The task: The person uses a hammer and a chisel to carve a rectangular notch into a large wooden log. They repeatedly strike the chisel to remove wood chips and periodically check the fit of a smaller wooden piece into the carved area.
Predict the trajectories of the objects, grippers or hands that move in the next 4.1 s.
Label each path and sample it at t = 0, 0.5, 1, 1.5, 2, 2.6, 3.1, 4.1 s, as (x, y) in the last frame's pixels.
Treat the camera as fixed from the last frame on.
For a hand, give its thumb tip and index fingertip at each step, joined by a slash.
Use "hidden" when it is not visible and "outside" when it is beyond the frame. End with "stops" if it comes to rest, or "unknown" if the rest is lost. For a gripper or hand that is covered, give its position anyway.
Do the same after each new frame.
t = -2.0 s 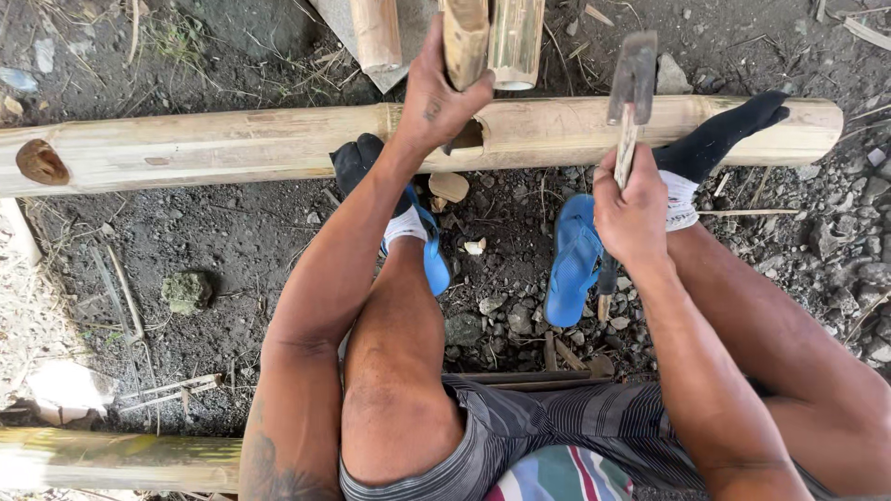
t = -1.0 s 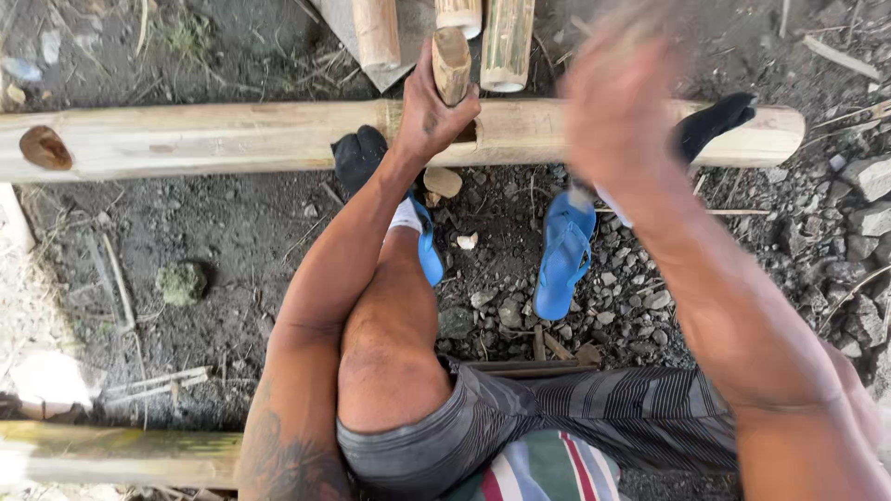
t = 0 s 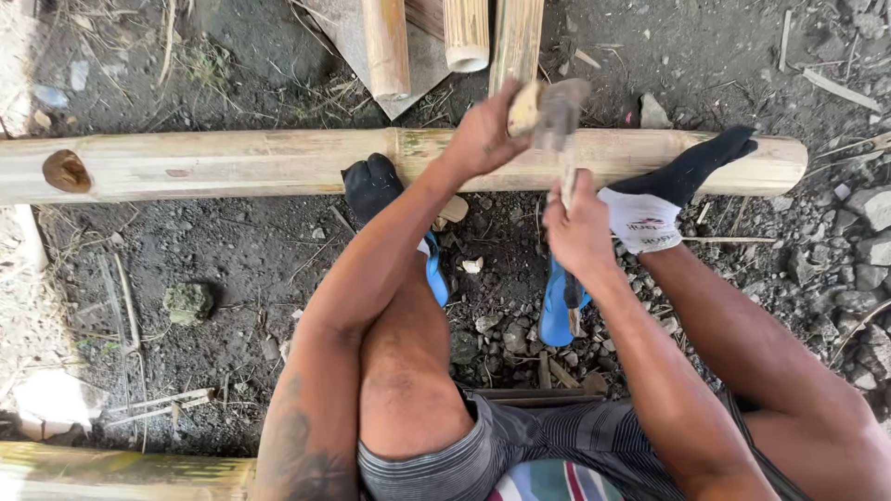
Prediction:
claw hammer with wooden handle: (567, 167) (617, 145) (576, 70) (487, 88) (491, 139) (589, 183) (585, 169) hidden
chisel with wooden handle: (510, 122) (442, 107) (436, 124) (438, 118) (443, 140) (462, 151) (476, 72) (487, 57)
left hand: (531, 140)/(517, 93) (476, 109)/(446, 71) (469, 120)/(446, 100) (470, 131)/(448, 109) (468, 148)/(458, 114) (472, 164)/(452, 120) (499, 28)/(471, 7) (511, 46)/(478, 16)
right hand: (556, 196)/(562, 190) (593, 144)/(598, 144) (567, 98)/(573, 85) (528, 142)/(537, 114) (520, 178)/(523, 144) (575, 206)/(575, 202) (569, 197)/(571, 191) unknown

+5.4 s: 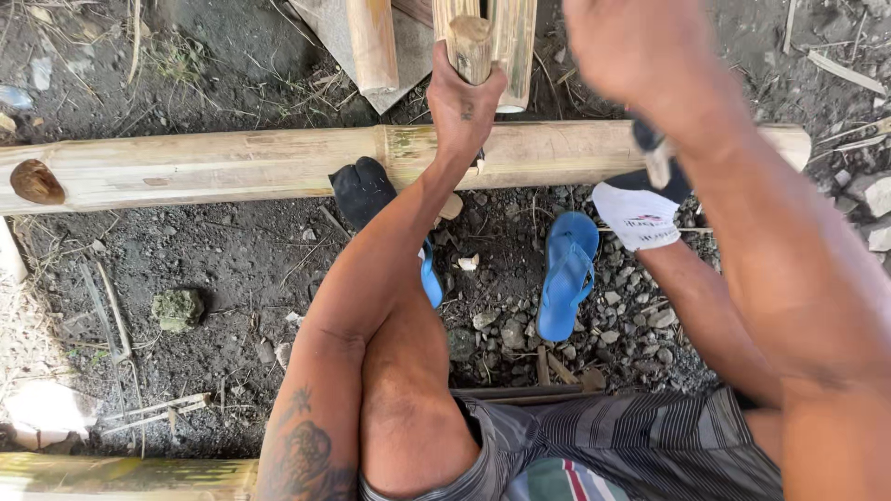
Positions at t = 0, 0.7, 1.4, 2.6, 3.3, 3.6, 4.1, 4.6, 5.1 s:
claw hammer with wooden handle: hidden (621, 123) (571, 65) (528, 123) (628, 142) (676, 108) (732, 101) (725, 102) (572, 180)
chisel with wooden handle: (471, 70) (446, 72) (465, 86) (465, 126) (452, 90) (470, 101) (486, 114) (482, 121) (451, 99)
left hand: (497, 72)/(467, 47) (471, 48)/(446, 18) (491, 82)/(463, 52) (483, 132)/(461, 97) (484, 84)/(464, 58) (500, 99)/(482, 67) (509, 117)/(497, 90) (506, 129)/(492, 101) (482, 95)/(446, 65)

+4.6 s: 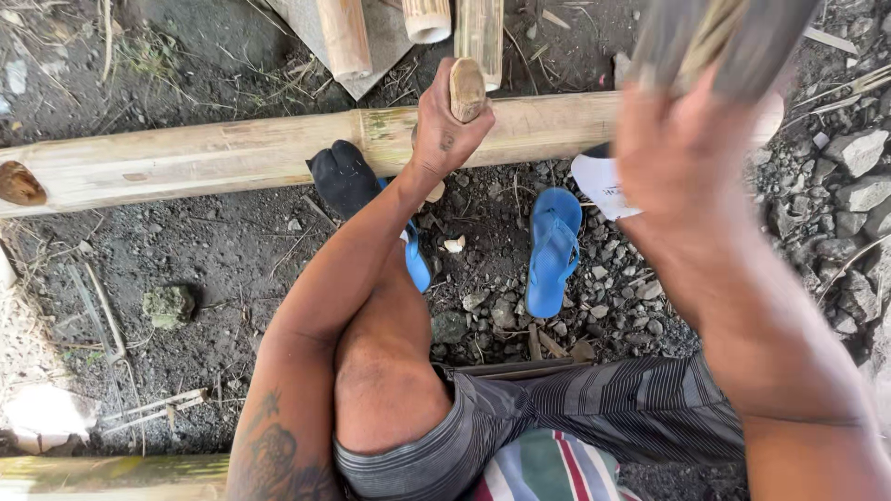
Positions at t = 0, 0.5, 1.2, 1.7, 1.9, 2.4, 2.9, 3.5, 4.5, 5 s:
claw hammer with wooden handle: (703, 63) (558, 158) (617, 120) (537, 106) (693, 80) (704, 80) (608, 72) (542, 171) (486, 59) (430, 29)
chisel with wooden handle: (465, 102) (432, 79) (453, 74) (457, 106) (466, 102) (470, 105) (464, 113) (376, 84) (369, 86) (390, 105)
left hand: (490, 108)/(474, 79) (463, 74)/(425, 44) (486, 79)/(474, 57) (493, 111)/(481, 91) (490, 113)/(483, 78) (490, 120)/(484, 84) (482, 140)/(477, 105) (390, 48)/(338, 41) (412, 82)/(401, 76) (425, 100)/(410, 97)
right hand: (616, 86)/(632, 61) (554, 184)/(558, 174) (599, 122)/(607, 126) (565, 141)/(580, 113) (660, 112)/(662, 90) (645, 108)/(662, 72) (606, 133)/(625, 116) (535, 188)/(539, 183) (514, 101)/(517, 82) (475, 95)/(475, 48)

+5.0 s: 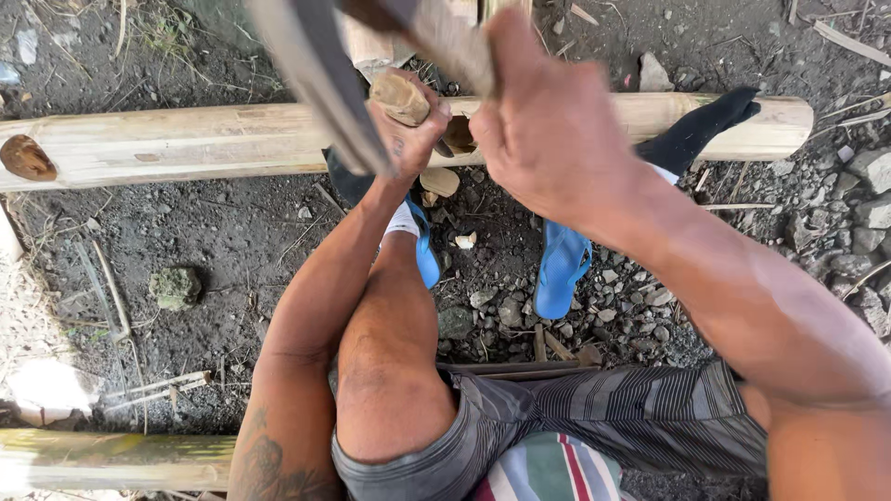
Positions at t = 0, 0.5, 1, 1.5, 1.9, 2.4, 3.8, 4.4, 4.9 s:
claw hammer with wooden handle: (459, 49) (478, 78) (493, 121) (575, 182) (592, 164) (614, 115) (582, 106) (556, 147) (538, 114)
chisel with wooden handle: (411, 111) (423, 120) (437, 133) (488, 89) (475, 74) (488, 89) (449, 128) (427, 113) (393, 80)
left hand: (446, 107)/(431, 104) (452, 123)/(437, 120) (469, 149)/(457, 124) (510, 132)/(505, 64) (503, 82)/(497, 38) (513, 105)/(513, 66) (474, 145)/(471, 128) (456, 111)/(420, 79) (417, 66)/(404, 61)
right hand: (501, 114)/(504, 69) (511, 133)/(516, 95) (521, 156)/(528, 129) (565, 205)/(565, 201) (573, 188)/(577, 187) (589, 135)/(606, 117) (572, 141)/(585, 125) (557, 177)/(559, 165) (536, 141)/(540, 136)

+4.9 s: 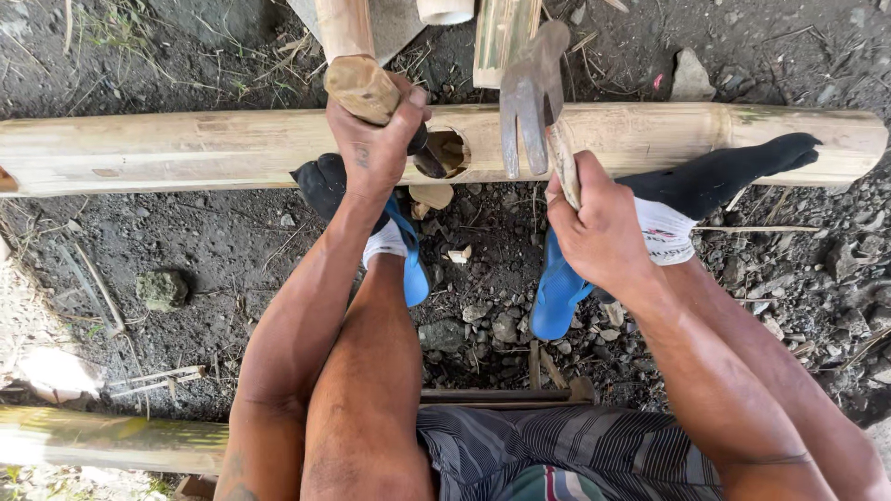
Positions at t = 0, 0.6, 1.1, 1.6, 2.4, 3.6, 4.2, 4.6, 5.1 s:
claw hammer with wooden handle: (562, 160) (472, 147) (441, 169) (515, 175) (561, 202) (473, 136) (491, 170) (574, 143) (531, 71)
chisel with wooden handle: (390, 114) (410, 152) (407, 163) (385, 128) (387, 124) (417, 133) (419, 142) (402, 105) (409, 103)
left hand: (418, 97)/(403, 89) (445, 141)/(427, 129) (467, 167)/(445, 137) (396, 125)/(401, 120) (400, 118)/(372, 92) (453, 147)/(438, 125) (474, 122)/(456, 88) (447, 87)/(423, 89) (460, 95)/(428, 70)
right hand: (557, 192)/(562, 185) (524, 183)/(535, 148) (513, 209)/(522, 177) (534, 227)/(545, 210) (550, 222)/(567, 203) (524, 184)/(532, 150) (515, 217)/(526, 190) (566, 176)/(581, 166) (549, 125)/(563, 101)

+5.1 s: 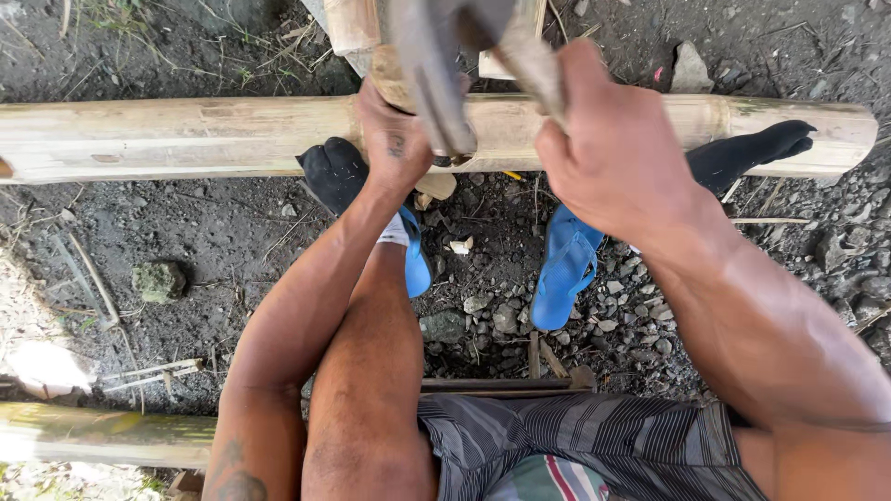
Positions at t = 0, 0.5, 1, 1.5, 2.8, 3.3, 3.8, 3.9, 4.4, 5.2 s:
claw hammer with wooden handle: (532, 70) (463, 132) (480, 183) (521, 169) (532, 159) (519, 199) (500, 295) (506, 318) (524, 331) (524, 344)
chisel with wooden handle: (406, 100) (424, 134) (437, 175) (425, 107) (472, 146) (393, 119) (443, 197) (445, 214) (448, 245) (473, 242)
left hand: (458, 93)/(426, 67) (463, 124)/(452, 115) (486, 169)/(460, 147) (431, 106)/(435, 90) (514, 139)/(501, 109) (447, 146)/(443, 125) (461, 217)/(464, 172) (440, 224)/(452, 180) (434, 276)/(458, 270) (456, 269)/(486, 254)
right hand: (549, 123)/(563, 100) (510, 162)/(518, 133) (523, 204)/(536, 181) (541, 219)/(555, 194) (571, 194)/(590, 173) (544, 246)/(557, 220) (514, 310)/(525, 298) (512, 330)/(527, 323) (521, 348)/(536, 324) (489, 376)/(520, 350)

